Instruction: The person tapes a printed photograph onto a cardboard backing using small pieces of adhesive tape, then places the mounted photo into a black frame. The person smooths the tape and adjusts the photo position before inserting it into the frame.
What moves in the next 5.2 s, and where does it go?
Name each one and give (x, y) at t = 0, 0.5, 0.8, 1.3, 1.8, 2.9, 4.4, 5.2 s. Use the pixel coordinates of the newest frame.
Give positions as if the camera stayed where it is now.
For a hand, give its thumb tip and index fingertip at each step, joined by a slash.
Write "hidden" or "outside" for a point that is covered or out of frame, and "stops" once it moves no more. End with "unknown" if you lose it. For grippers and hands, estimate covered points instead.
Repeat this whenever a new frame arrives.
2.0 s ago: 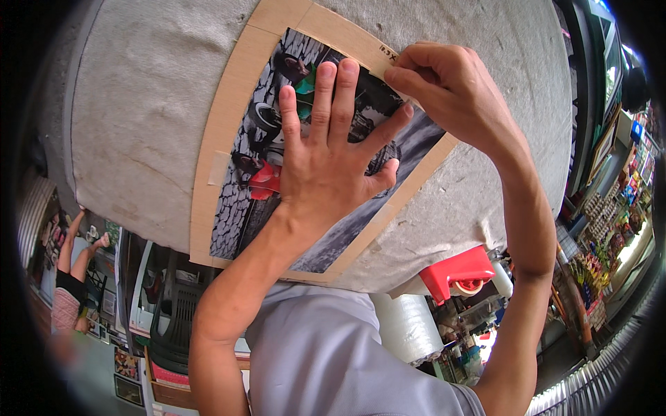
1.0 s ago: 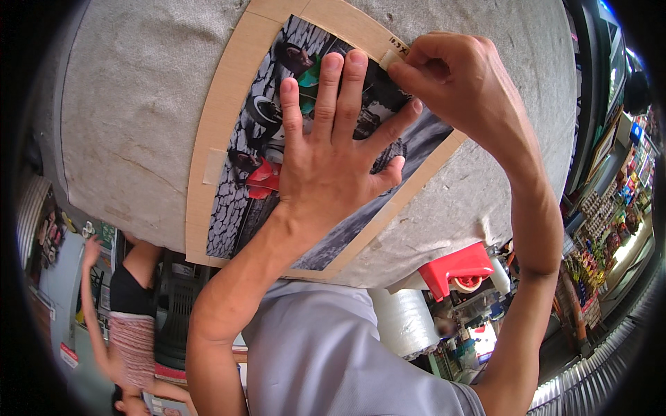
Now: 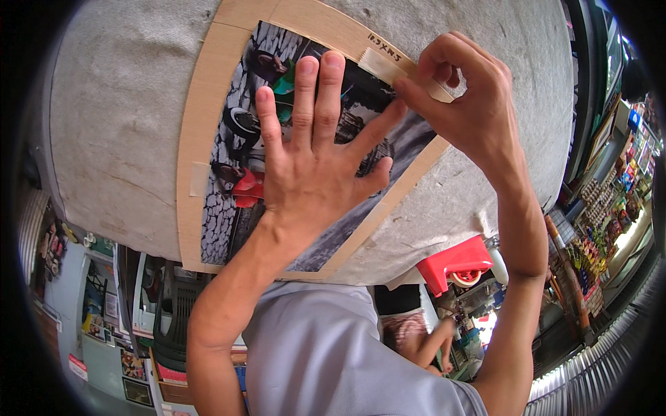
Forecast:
beige masking tape piece: hidden hidden hidden hidden hidden (404, 284) (430, 136) (431, 135)
left hand: (390, 154)/(395, 104) (384, 156)/(396, 108) (378, 156)/(399, 102) (379, 144)/(399, 93) (361, 117)/(378, 59) (368, 126)/(382, 65) unknown
right hand: (405, 81)/(426, 73) (394, 75)/(418, 55) (399, 76)/(419, 58) (450, 83)/(492, 70) (440, 285)/(439, 276) (398, 280)/(398, 279) (417, 139)/(425, 134) (411, 136)/(425, 137)

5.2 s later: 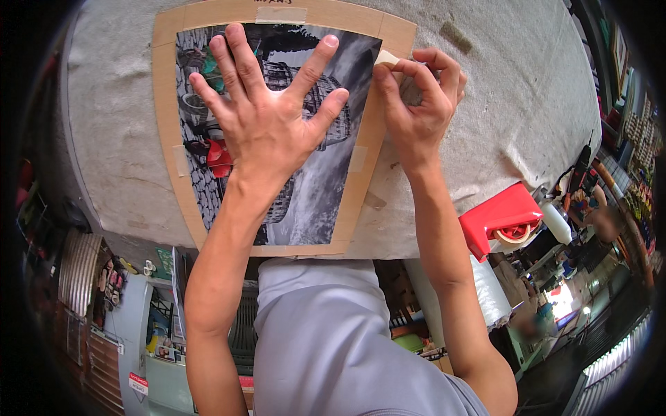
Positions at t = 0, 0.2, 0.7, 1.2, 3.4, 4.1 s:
beige masking tape piece: hidden hidden hidden hidden (447, 268) (368, 24)
right hand: (374, 72)/(389, 69) (373, 72)/(391, 67) (375, 70)/(430, 34) (389, 48)/(431, 14) (442, 257)/(443, 255) (377, 27)/(387, 23)

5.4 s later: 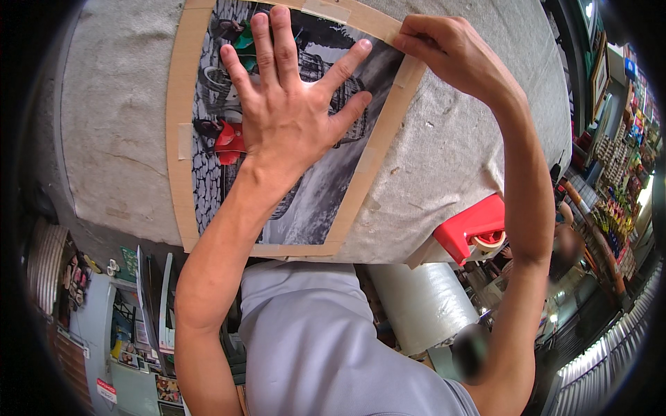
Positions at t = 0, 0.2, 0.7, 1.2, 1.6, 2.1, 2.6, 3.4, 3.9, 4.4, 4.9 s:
beige masking tape piece: hidden hidden hidden hidden hidden hidden hidden (438, 244) (461, 104) (487, 45) outside
right hand: (396, 39)/(407, 44) (396, 40)/(407, 45) (396, 44)/(438, 57) (401, 48)/(428, 41) (397, 52)/(423, 31) (461, 78)/(477, 71) (457, 250)/(451, 240) (444, 247)/(443, 240) (394, 116)/(462, 110) (430, 50)/(480, 41) (245, 0)/outside

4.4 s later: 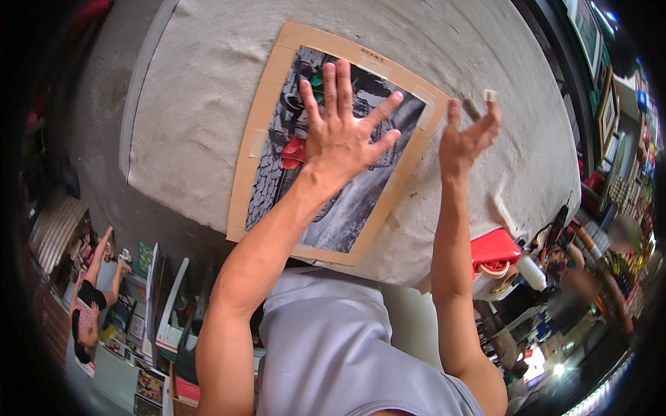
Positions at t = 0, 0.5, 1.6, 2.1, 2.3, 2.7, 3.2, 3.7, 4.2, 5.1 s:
beige masking tape piece: (490, 96) (322, 38) (309, 42) (307, 44) (305, 44) (305, 41) (316, 46) stops
right hand: (446, 101)/(485, 93) (318, 48)/(316, 26) (321, 37)/(328, 31) (319, 38)/(327, 33) (318, 38)/(326, 33) (316, 40)/(323, 29) (328, 42)/(329, 1) (344, 29)/outside (441, 297)/(450, 294) (437, 276)/(434, 276)

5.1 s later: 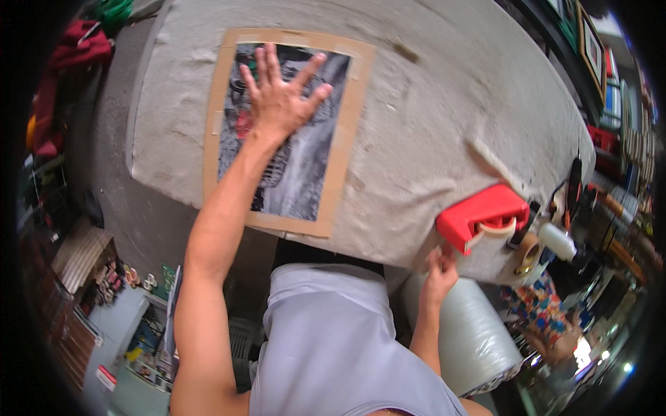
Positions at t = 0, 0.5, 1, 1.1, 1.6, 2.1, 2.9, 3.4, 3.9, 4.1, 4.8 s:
beige masking tape piece: (441, 253) (264, 32) (231, 51) (234, 50) (238, 55) (245, 51) (238, 58) (244, 46) (242, 50) (238, 50) (237, 49)
left hand: (330, 92)/(323, 55) (349, 93)/(342, 62) unknown
right hand: (437, 251)/(435, 252) (285, 39)/(271, 37) (237, 50)/(240, 45) (240, 49)/(242, 45) (242, 49)/(240, 52) (249, 45)/(246, 47) (243, 49)/(239, 49) (233, 24)/(232, 9) (262, 49)/(253, 42) (258, 48)/(246, 45) (256, 59)/(257, 36)

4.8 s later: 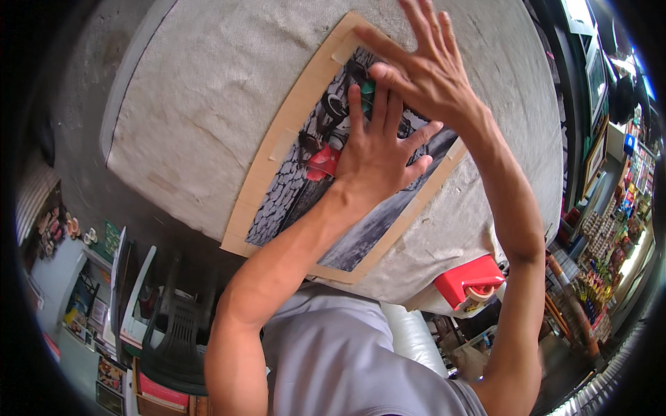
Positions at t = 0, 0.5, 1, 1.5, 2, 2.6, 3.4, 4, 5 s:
beige masking tape piece: hidden hidden hidden hidden hidden (466, 293) (454, 294) (381, 297) (377, 297)
left hand: (427, 160)/(437, 121) (421, 161)/(435, 122) (418, 152)/(429, 99) (393, 84)/(392, 67) (406, 135)/(432, 128) (326, 218)/(391, 199) (341, 217)/(372, 220) (422, 134)/(439, 134) (315, 237)/(348, 241)
right hand: (368, 77)/(366, 35) (435, 72)/(451, 43) (452, 305)/(452, 302) (445, 304)/(445, 302) (459, 298)/(456, 288) (467, 292)/(462, 282) (444, 289)/(443, 286) (365, 293)/(383, 287) (357, 311)/(379, 286)

